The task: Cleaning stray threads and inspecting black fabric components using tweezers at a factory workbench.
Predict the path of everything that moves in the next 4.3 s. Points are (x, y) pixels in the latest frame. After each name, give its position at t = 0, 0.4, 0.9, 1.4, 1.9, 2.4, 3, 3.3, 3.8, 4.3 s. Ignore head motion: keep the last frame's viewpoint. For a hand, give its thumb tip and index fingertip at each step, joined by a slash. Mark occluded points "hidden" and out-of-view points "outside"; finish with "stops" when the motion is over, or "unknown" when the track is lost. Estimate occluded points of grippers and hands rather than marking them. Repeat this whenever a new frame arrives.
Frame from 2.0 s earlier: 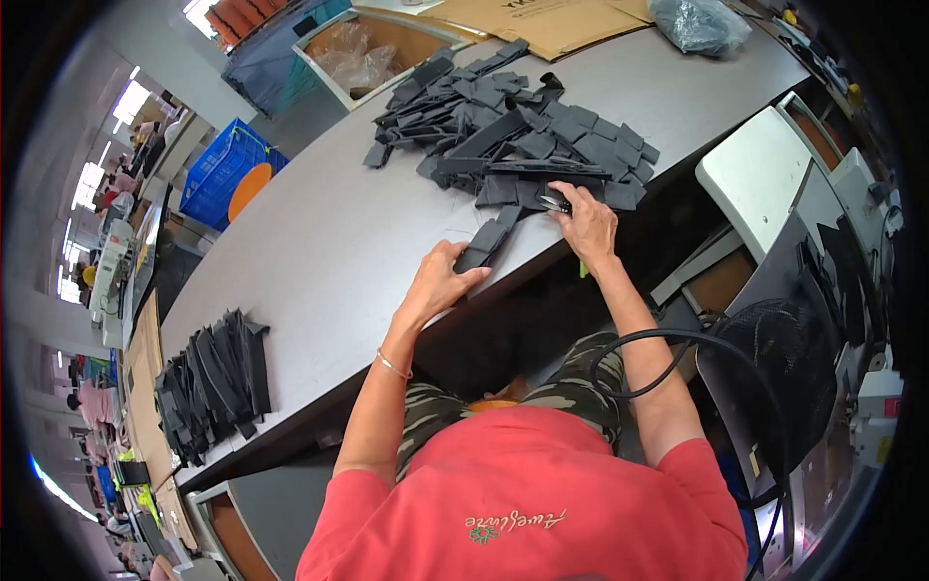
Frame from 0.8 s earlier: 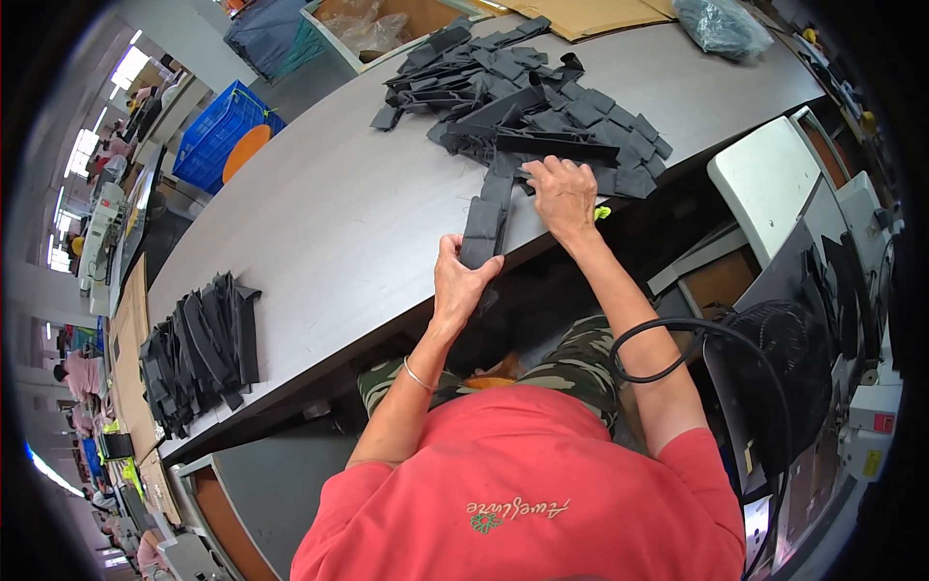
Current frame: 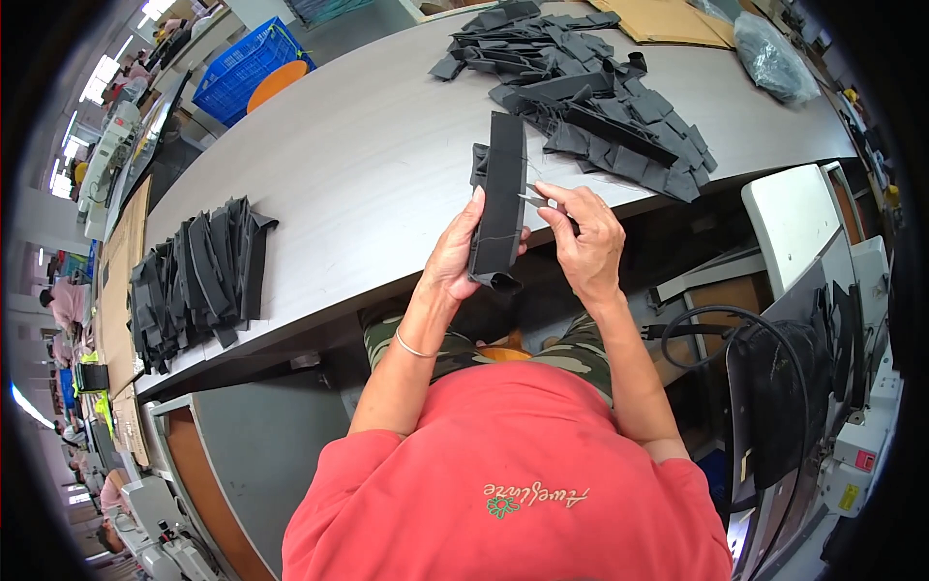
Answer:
black and grey fabric strap: (499, 200) (507, 221) (506, 223) (509, 225) (511, 230) (512, 235) (510, 242) (491, 221) stops
thread snips with yellow ribbon: (543, 202) (551, 184) (553, 190) (563, 184) (540, 198) (537, 200) (535, 199) (556, 213) (512, 247) (539, 229)
left hand: (469, 187)/(509, 200) (476, 208)/(516, 213) (471, 211)/(513, 216) (476, 220)/(514, 222) (494, 222)/(515, 217) (490, 226)/(516, 223) (495, 229)/(514, 230) (471, 208)/(494, 202) (468, 207)/(487, 196) (471, 202)/(496, 203)
right hand: (546, 208)/(542, 184) (551, 195)/(553, 175) (553, 199)/(554, 181) (568, 191)/(566, 177) (544, 204)/(545, 188) (540, 204)/(540, 190) (538, 205)/(540, 195) (547, 218)/(548, 202) (511, 252)/(513, 237) (525, 241)/(533, 208)

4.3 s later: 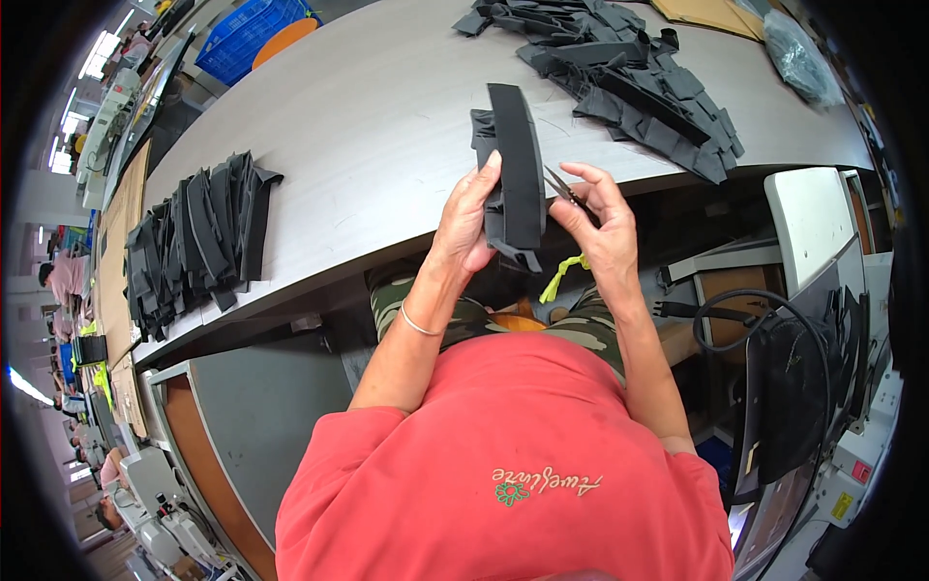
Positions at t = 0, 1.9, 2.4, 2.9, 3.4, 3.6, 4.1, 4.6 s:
black and grey fabric strap: (515, 174) (534, 203) (538, 196) (559, 195) (526, 163) (533, 162) (539, 166) (547, 168)
thread snips with yellow ribbon: (569, 193) (592, 181) (603, 172) (639, 155) (591, 184) (570, 191) (561, 187) (556, 188)
left hand: (498, 159)/(524, 163) (514, 178)/(517, 181) (515, 228)/(516, 177) (530, 211)/(537, 196) (509, 188)/(519, 175) (512, 190)/(525, 180) (520, 195)/(531, 182) (529, 207)/(538, 190)
right hand: (553, 205)/(563, 171) (560, 179)/(571, 182) (568, 170)/(570, 173) (598, 155)/(598, 156) (584, 188)/(585, 167) (568, 194)/(570, 182) (567, 196)/(569, 186) (558, 195)/(561, 180)

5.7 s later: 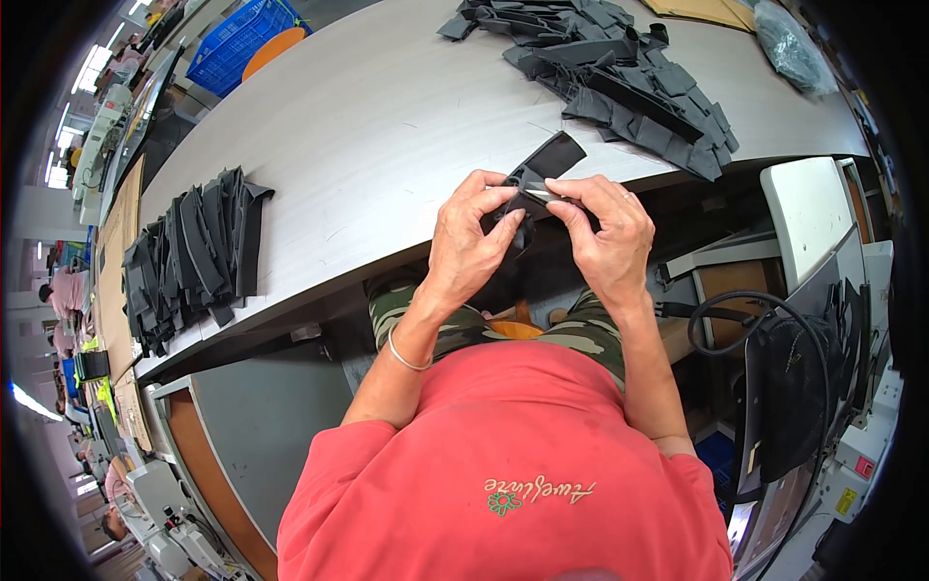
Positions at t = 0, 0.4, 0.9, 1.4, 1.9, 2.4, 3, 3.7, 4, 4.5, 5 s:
black and grey fabric strap: (536, 174) (536, 175) (540, 179) (535, 146) (516, 206) (565, 178) (562, 190) (552, 122) (565, 86) stops
thread snips with yellow ribbon: (552, 196) (569, 204) (561, 213) (577, 233) (557, 217) (563, 221) (528, 273) (565, 241) (635, 193) (684, 156) (622, 143)
left hand: (519, 216)/(521, 194) (521, 213)/(516, 197) (524, 221)/(521, 197) (531, 198)/(515, 189) (507, 191)/(512, 190) (528, 200)/(542, 233) (544, 186)/(567, 192) (540, 114)/(533, 117) (558, 90)/(526, 94) (554, 91)/(535, 82) (542, 85)/(523, 79)
right hand: (558, 205)/(559, 188) (544, 212)/(550, 191) (540, 214)/(550, 200) (543, 241)/(551, 233) (528, 219)/(533, 222) (537, 221)/(543, 212) (530, 273)/(527, 259) (574, 240)/(567, 223) (619, 204)/(619, 173) (662, 144)/(673, 127) (610, 146)/(610, 121)

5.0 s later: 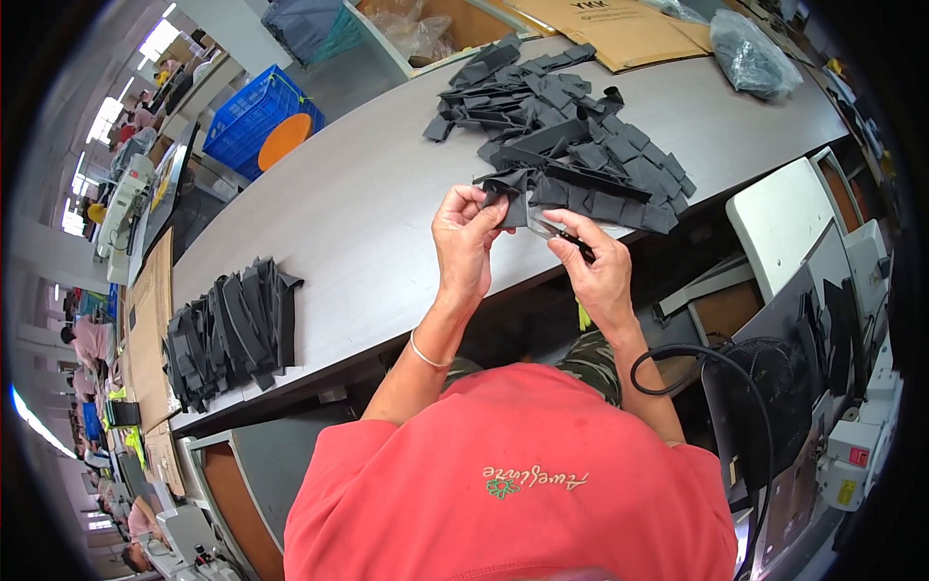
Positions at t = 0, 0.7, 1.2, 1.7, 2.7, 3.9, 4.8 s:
black and grey fabric strap: (511, 193) (517, 199) (518, 194) (539, 212) (526, 214) (510, 297) (506, 290)
thread snips with yellow ribbon: (560, 235) (555, 228) (585, 223) (575, 244) (568, 233) (548, 217) (564, 223)
left hand: (496, 200)/(481, 198) (501, 198)/(490, 195) (510, 193)/(499, 192) (522, 196)/(517, 204) (510, 199)/(500, 207) (525, 226)/(539, 226) (510, 202)/(534, 222)
right hand: (550, 240)/(550, 220) (548, 232)/(547, 217) (556, 229)/(562, 204) (565, 245)/(559, 228) (549, 239)/(551, 218) (564, 224)/(555, 208) (570, 231)/(567, 214)

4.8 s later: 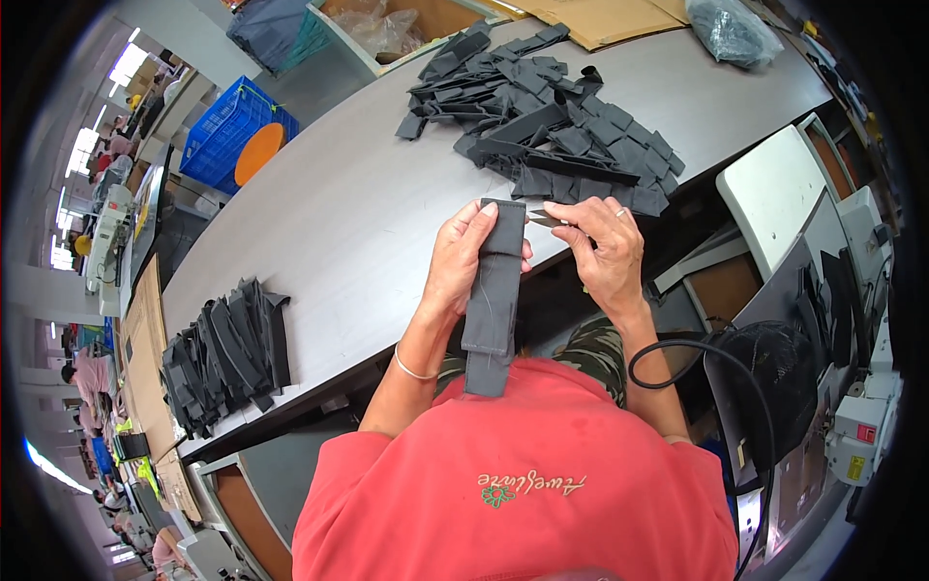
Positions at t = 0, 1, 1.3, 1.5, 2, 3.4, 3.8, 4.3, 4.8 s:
black and grey fabric strap: (495, 295) (500, 304) (502, 314) (516, 298) (503, 296) (514, 299) (512, 296) (516, 300) (534, 312)
thread snips with yellow ribbon: (550, 219) (547, 220) (530, 251) (564, 214) (525, 270) (505, 264) (517, 266) (512, 264) (565, 229)
left hand: (490, 202)/(518, 219) (499, 215)/(517, 227) (493, 213)/(508, 210) (496, 215)/(524, 227) (481, 220)/(489, 227) (490, 219)/(499, 227) (484, 218)/(495, 220) (490, 221)/(492, 238) (536, 285)/(538, 237)
right hand: (557, 227)/(552, 209) (559, 226)/(553, 211) (531, 249)/(524, 224) (543, 216)/(545, 208) (531, 272)/(525, 254) (511, 269)/(505, 252) (517, 271)/(514, 256) (512, 268)/(509, 254) (534, 237)/(536, 224)

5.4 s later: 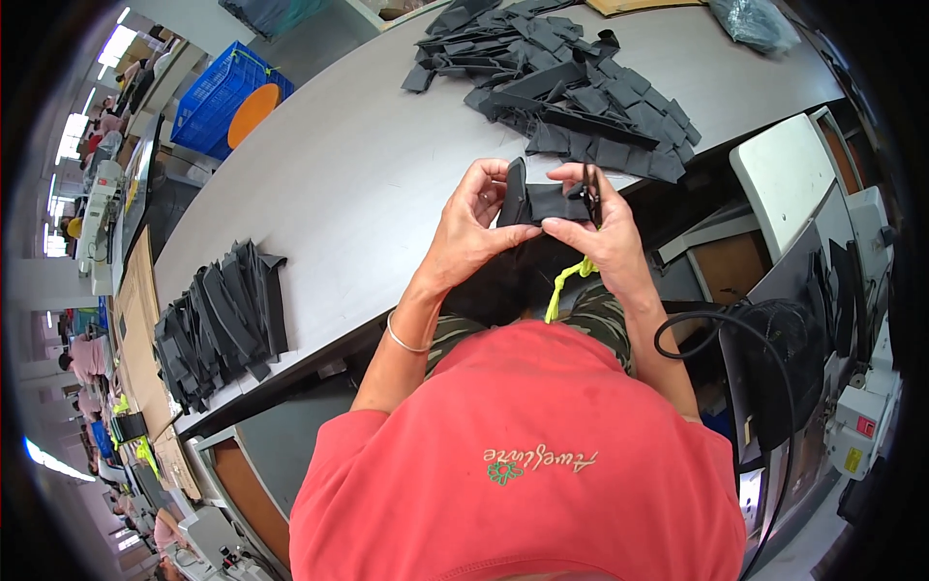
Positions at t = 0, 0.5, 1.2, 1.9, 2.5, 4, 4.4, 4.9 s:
black and grey fabric strap: (537, 202) (536, 196) (512, 181) (489, 151) (532, 177) (507, 147) (532, 161) (507, 158)
thread snips with yellow ribbon: (591, 195) (620, 179) (572, 237) (592, 214) (557, 215) (595, 190) (572, 219) (571, 215)
left hand: (539, 235)/(518, 175) (525, 228)/(523, 172) (491, 177)/(506, 169) (529, 215)/(515, 155) (542, 233)/(541, 208) (540, 184)/(533, 174) (528, 177)/(521, 164) (525, 157)/(499, 129)
right hand: (546, 219)/(550, 183) (580, 189)/(580, 187) (533, 247)/(539, 244) (553, 216)/(553, 196) (551, 215)/(559, 213) (567, 195)/(577, 181) (550, 219)/(567, 216) (577, 215)/(573, 205)

